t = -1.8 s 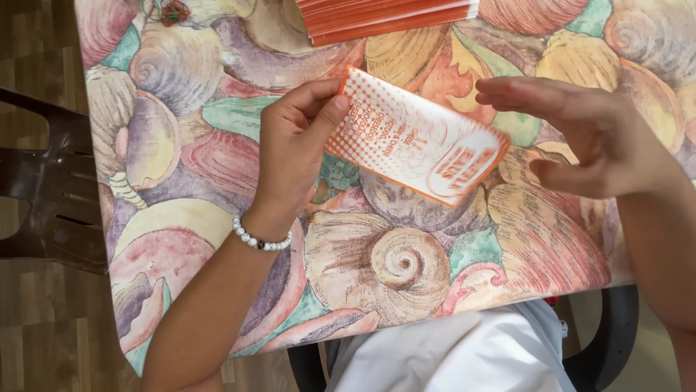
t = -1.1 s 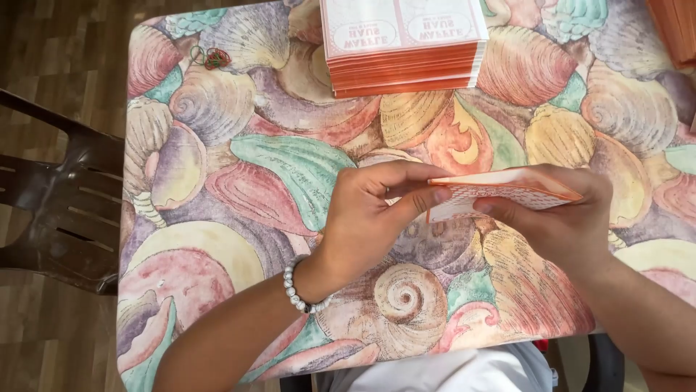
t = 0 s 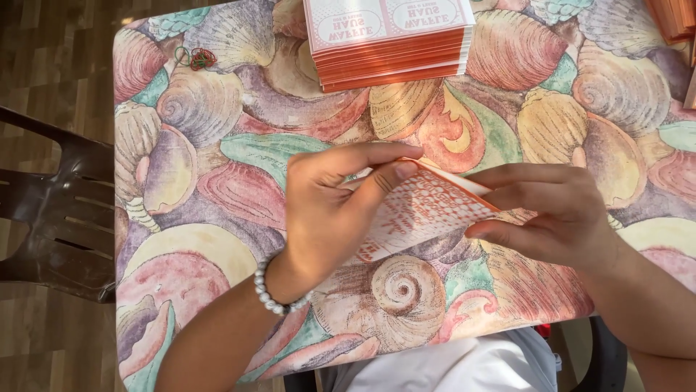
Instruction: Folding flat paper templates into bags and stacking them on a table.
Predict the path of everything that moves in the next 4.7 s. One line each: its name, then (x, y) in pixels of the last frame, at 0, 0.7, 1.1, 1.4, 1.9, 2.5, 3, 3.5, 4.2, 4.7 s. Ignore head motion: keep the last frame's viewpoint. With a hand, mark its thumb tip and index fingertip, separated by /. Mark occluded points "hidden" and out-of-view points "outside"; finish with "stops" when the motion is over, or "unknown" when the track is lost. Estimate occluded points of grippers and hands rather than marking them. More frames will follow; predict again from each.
folded orange and white Waffle Haus paper bag: (422, 212) (437, 197) (441, 197) (454, 185) (461, 179) (447, 161) (456, 140) (457, 157) (453, 166) (456, 168)
left hand: (412, 163)/(413, 154) (416, 170)/(412, 151) (419, 171)/(415, 159) (421, 176)/(418, 169) (421, 178)/(417, 172) (402, 147)/(400, 140) (395, 158)/(388, 159) (417, 181)/(421, 156) (413, 185)/(419, 145) (416, 187)/(419, 147)
right hand: (474, 237)/(487, 205) (491, 186)/(500, 166) (499, 190)/(507, 169) (494, 195)/(504, 178) (509, 195)/(520, 177) (421, 191)/(447, 157) (414, 174)/(425, 177) (428, 202)/(437, 205) (472, 198)/(470, 198) (498, 208)/(494, 200)

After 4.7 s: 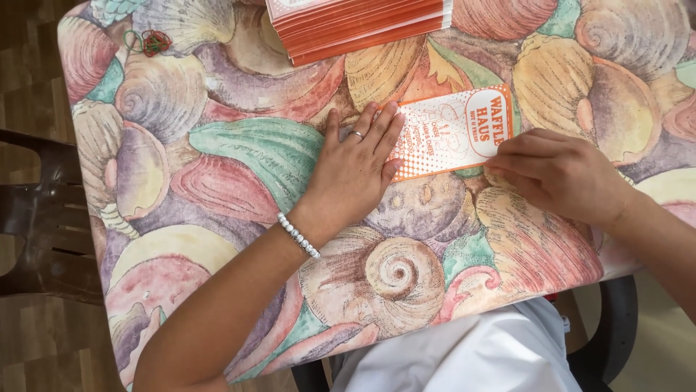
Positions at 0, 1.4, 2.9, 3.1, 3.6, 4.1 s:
folded orange and white Waffle Haus paper bag: (446, 133) (428, 132) (452, 128) (453, 130) (492, 149) (490, 107)
left hand: (403, 158)/(403, 113) (399, 158)/(401, 113) (395, 169)/(400, 120) (404, 128)/(401, 97) (442, 114)/(438, 121) (465, 86)/(467, 77)
right hand: (495, 173)/(490, 164) (461, 100)/(449, 97) (502, 105)/(488, 92) (499, 107)/(483, 92) (478, 129)/(490, 127) (466, 104)/(506, 81)

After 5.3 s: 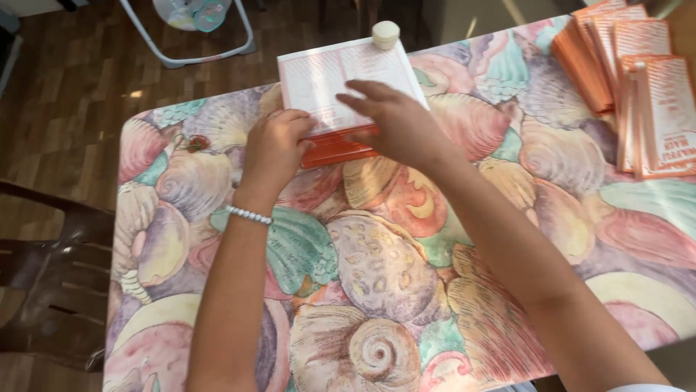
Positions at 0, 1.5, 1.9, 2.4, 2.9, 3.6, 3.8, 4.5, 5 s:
thin bunch of flat Waffle Haus paper templates: (346, 85) (350, 81) (350, 81) (349, 81) (357, 77) (353, 77) (350, 75) (285, 28) (427, 149)
left hand: (312, 142)/(317, 127) (310, 118)/(309, 121) (310, 119)/(293, 107) (309, 121)/(309, 116) (303, 118)/(293, 96) (311, 107)/(318, 98) (312, 102)/(312, 104) (222, 63)/(228, 58) (352, 176)/(368, 171)
right hand: (352, 135)/(344, 95) (326, 119)/(322, 110) (334, 100)/(333, 108) (320, 117)/(325, 119) (333, 112)/(328, 105) (393, 36)/(400, 9) (386, 43)/(398, 8) outside/(407, 27) (477, 162)/(476, 146)

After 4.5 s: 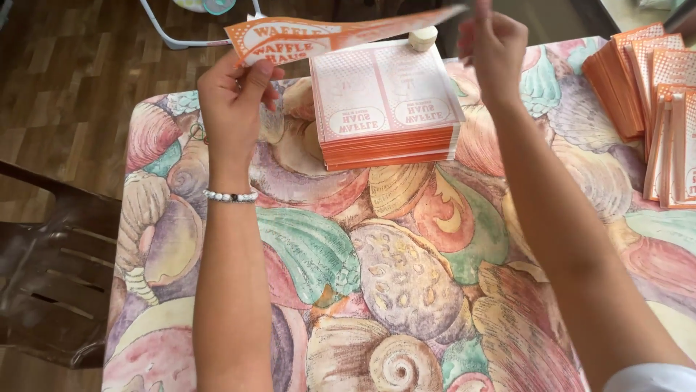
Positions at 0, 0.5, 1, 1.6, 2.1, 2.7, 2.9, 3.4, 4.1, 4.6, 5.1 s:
thin bunch of flat Waffle Haus paper templates: (343, 30) (473, 169) (478, 182) (482, 190) (478, 189) (482, 186) (481, 185) (477, 183) (477, 180) (484, 177) (481, 188)
left hand: (272, 61)/(278, 56) (400, 193)/(410, 186) (418, 182)/(416, 166) (416, 187)/(411, 181) (418, 187)/(422, 178) (418, 189)/(422, 177) (418, 190)/(421, 177) (400, 188)/(404, 175) (408, 188)/(412, 169) (414, 189)/(416, 168) (412, 192)/(419, 177)
right hand: (478, 8)/(456, 39) (520, 185)/(517, 168) (519, 197)/(526, 176) (526, 199)/(531, 182) (519, 201)/(533, 186) (516, 201)/(529, 184) (514, 202)/(527, 185) (512, 204)/(520, 192) (507, 208)/(515, 192) (513, 209)/(531, 174) (481, 160)/(499, 152)

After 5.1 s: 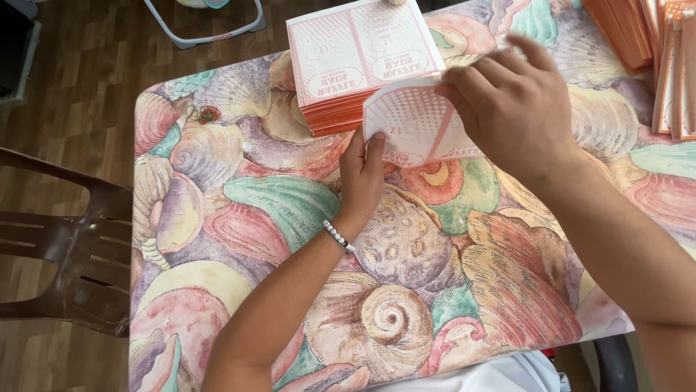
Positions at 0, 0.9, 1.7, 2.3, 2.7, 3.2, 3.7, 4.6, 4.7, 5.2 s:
thin bunch of flat Waffle Haus paper templates: (444, 122) (445, 238) (445, 236) (442, 239) stops
left hand: (380, 136)/(389, 123) (379, 190)/(385, 181) (374, 188)/(375, 194) (379, 192)/(388, 193) (383, 195)/(379, 199) (382, 198)/(375, 204) (378, 197)/(375, 200) (388, 218)/(398, 190) (386, 217)/(397, 191) (379, 213)/(401, 189)
right hand: (434, 89)/(453, 79) (423, 184)/(425, 185) (435, 181)/(434, 186) (435, 195)/(431, 195) (433, 198)/(438, 198) (431, 199)/(428, 195) (430, 197)/(414, 193) (434, 196)/(438, 196) (435, 195)/(439, 196) (460, 192)/(461, 191)

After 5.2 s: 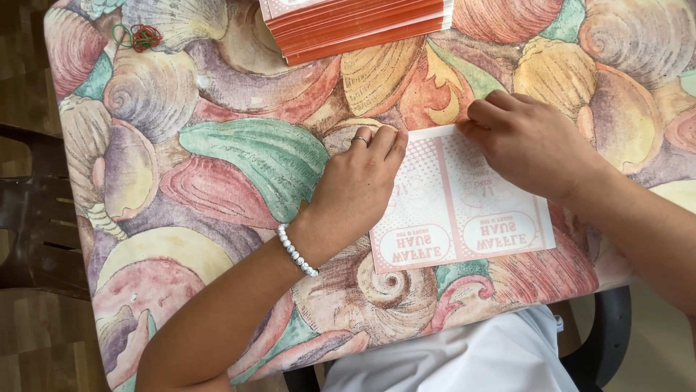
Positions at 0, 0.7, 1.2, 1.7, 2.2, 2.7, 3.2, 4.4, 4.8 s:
left hand: (375, 163)/(401, 132) (394, 159)/(427, 126) (419, 162)/(424, 138) (440, 160)/(447, 127) (440, 154)/(474, 114) (445, 154)/(478, 120) (447, 157)/(486, 118) (375, 167)/(398, 134) (385, 168)/(406, 132)
right hand: (472, 132)/(473, 132) (493, 140)/(488, 122) (527, 126)/(520, 121) (532, 131)/(517, 126) (536, 125)/(529, 136) (537, 127)/(503, 121) (531, 129)/(510, 120) (469, 144)/(459, 142) (495, 133)/(487, 146)

